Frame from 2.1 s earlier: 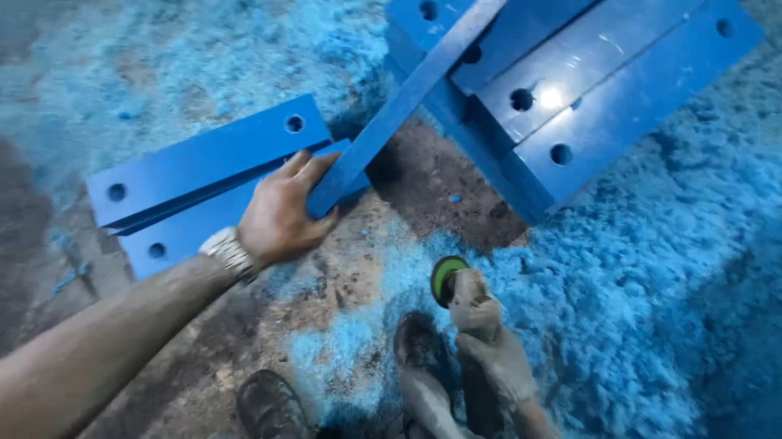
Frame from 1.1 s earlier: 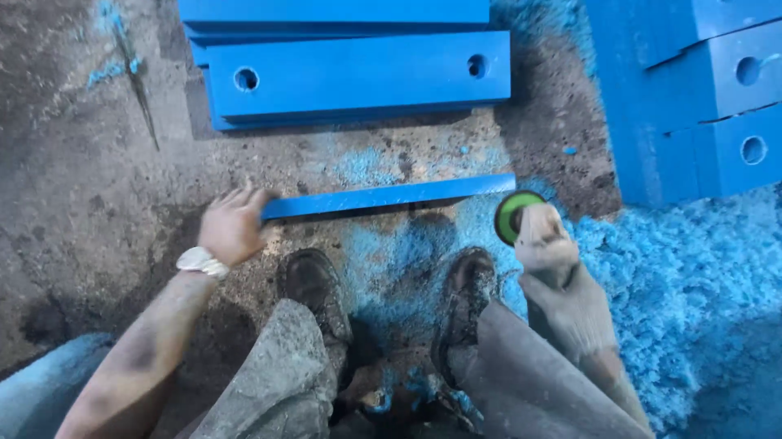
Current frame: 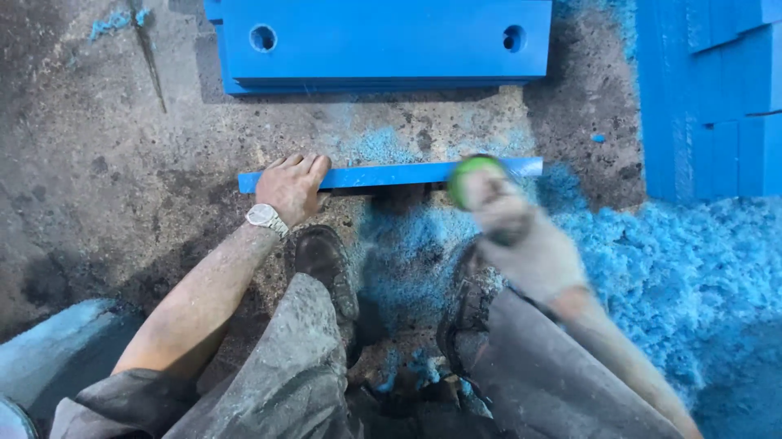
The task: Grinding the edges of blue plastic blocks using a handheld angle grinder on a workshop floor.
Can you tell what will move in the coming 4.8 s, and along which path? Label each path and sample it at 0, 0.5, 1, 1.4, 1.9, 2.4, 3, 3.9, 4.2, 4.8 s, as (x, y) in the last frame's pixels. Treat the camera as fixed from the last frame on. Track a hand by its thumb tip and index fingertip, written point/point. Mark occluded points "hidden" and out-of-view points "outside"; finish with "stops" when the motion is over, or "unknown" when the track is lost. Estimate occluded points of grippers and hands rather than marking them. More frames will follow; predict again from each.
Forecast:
angle grinder with green disc: (503, 217) (584, 219) (593, 222) (500, 200) (488, 195) (422, 181) (375, 182) (323, 184) (308, 180) (374, 200)
blue plastic block with two holes: (391, 174) (389, 177) (387, 178) (380, 173) (374, 167) (387, 158) (383, 164) (397, 166) (400, 170) (409, 175)
left hand: (322, 194)/(320, 164) (317, 192)/(317, 164) (321, 196)/(317, 166) (311, 185)/(314, 159) (253, 182)/(252, 160) (246, 181)/(239, 159) (248, 188)/(247, 160) (273, 187)/(264, 163) (275, 192)/(263, 167) (277, 202)/(263, 168)
right hand: (479, 245)/(506, 234) (558, 237)/(590, 226) (563, 241)/(591, 233) (474, 234)/(495, 220) (466, 226)/(511, 202) (409, 223)/(438, 198) (367, 216)/(401, 193) (314, 227)/(358, 192) (299, 219)/(342, 188) (367, 227)/(402, 213)

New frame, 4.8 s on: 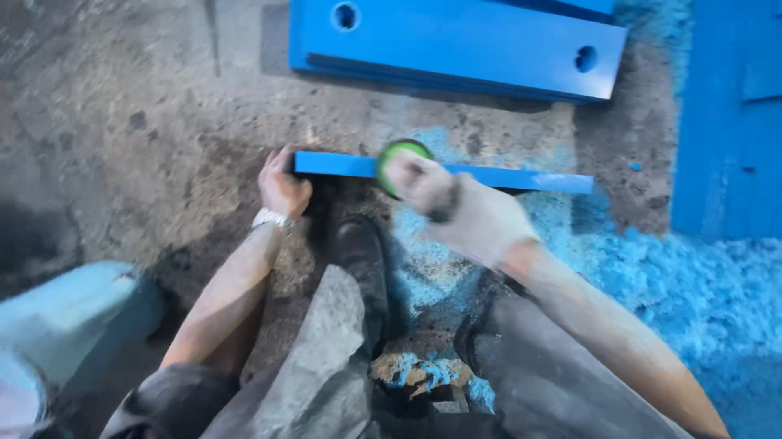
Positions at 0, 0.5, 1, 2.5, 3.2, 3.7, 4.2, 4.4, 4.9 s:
angle grinder with green disc: (430, 191) (668, 252) outside outside (619, 239) (588, 207) (647, 209) (586, 193) (640, 205)
blue plastic block with two holes: (445, 174) (432, 164) (599, 228) (749, 147) (470, 168) (472, 161) (468, 161) (467, 163) (457, 159)
left hand: (309, 182)/(302, 145) (296, 158)/(300, 133) (549, 231)/(581, 161) (570, 173)/(581, 141) (473, 179)/(492, 150) (377, 162)/(386, 136) (375, 157)/(383, 133) (375, 158)/(380, 138) (368, 158)/(370, 140)
right hand: (421, 218)/(453, 208) (641, 265)/(654, 262) (739, 330)/(772, 297) outside (586, 259)/(626, 270) (552, 229)/(584, 223) (610, 231)/(639, 214) (563, 221)/(568, 203) (606, 228)/(640, 215)

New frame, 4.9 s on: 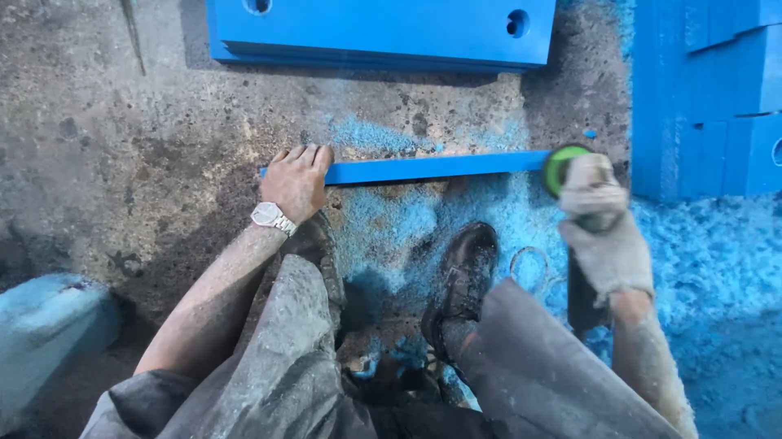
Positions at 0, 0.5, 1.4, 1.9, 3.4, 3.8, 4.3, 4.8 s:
angle grinder with green disc: (590, 207) (517, 200) (343, 194) (462, 194) outside outside outside outside
blue plastic block with two holes: (413, 168) (428, 171) (443, 171) (429, 176) (626, 320) (723, 389) (732, 414) (698, 396)
left hand: (324, 172)/(323, 154) (297, 186)/(292, 162) (310, 186)/(300, 159) (302, 190)/(301, 165) (525, 304)/(649, 305) (613, 380)/(719, 377) (634, 395)/(768, 419) (664, 404)/(776, 409)
right hand: (558, 232)/(593, 217) (498, 239)/(529, 228) (343, 234)/(376, 205) (454, 237)/(494, 209) (776, 373)/outside outside outside outside

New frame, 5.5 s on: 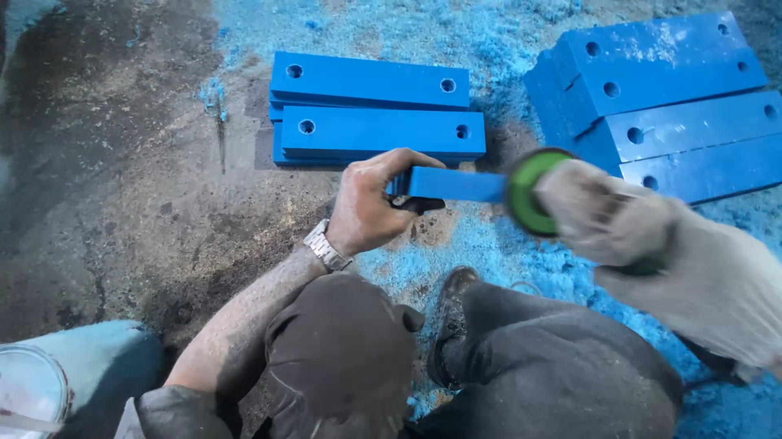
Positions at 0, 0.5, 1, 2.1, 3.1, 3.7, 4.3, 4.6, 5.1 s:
angle grinder with green disc: (611, 226) (584, 234) (583, 241) (540, 242) (522, 262) (517, 273) (521, 288) stops
blue plastic block with two holes: (456, 185) (455, 190) (451, 193) (421, 106) (385, 86) (370, 91) stops
blue plastic block with two holes: (709, 172) (709, 172) (709, 172) (709, 172) (709, 172) (709, 172) (700, 172) (699, 176) (670, 150)
left hand: (440, 207)/(440, 170) (442, 206)/(442, 171) (440, 211)/(441, 175) (383, 100)/(390, 94) (374, 104)/(385, 82) (596, 209)/(621, 183) (590, 215)/(623, 190) (588, 221)/(612, 184) (578, 174)/(582, 158)
right hand: (643, 277)/(677, 220) (580, 296)/(612, 238) (578, 304)/(611, 247) (532, 256)/(530, 250) (512, 274)/(511, 269) (498, 278)/(503, 280) (503, 286)/(508, 289) (509, 287)/(510, 295) (518, 293)/(514, 296)

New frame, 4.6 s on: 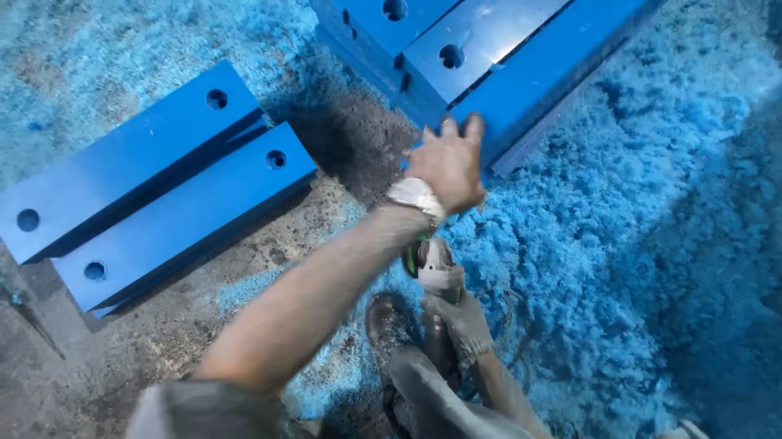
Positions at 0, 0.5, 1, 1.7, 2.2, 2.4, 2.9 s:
angle grinder with green disc: (439, 280) (435, 287) (446, 283) (370, 260) (329, 276) (369, 252) (355, 269)
blue plastic block with two holes: (556, 73) (502, 61) (276, 246) (258, 303) stops
left hand: (463, 179)/(467, 117) (415, 137)/(411, 110) (202, 332)/(183, 315) (231, 347)/(213, 322) (237, 345)/(220, 316) (237, 344)/(221, 319) (231, 340)/(220, 319)
right hand: (418, 299)/(429, 293) (427, 305)/(430, 301) (441, 304)/(440, 292) (368, 294)/(395, 263) (333, 319)/(349, 275) (371, 294)/(396, 252) (369, 304)/(379, 287)

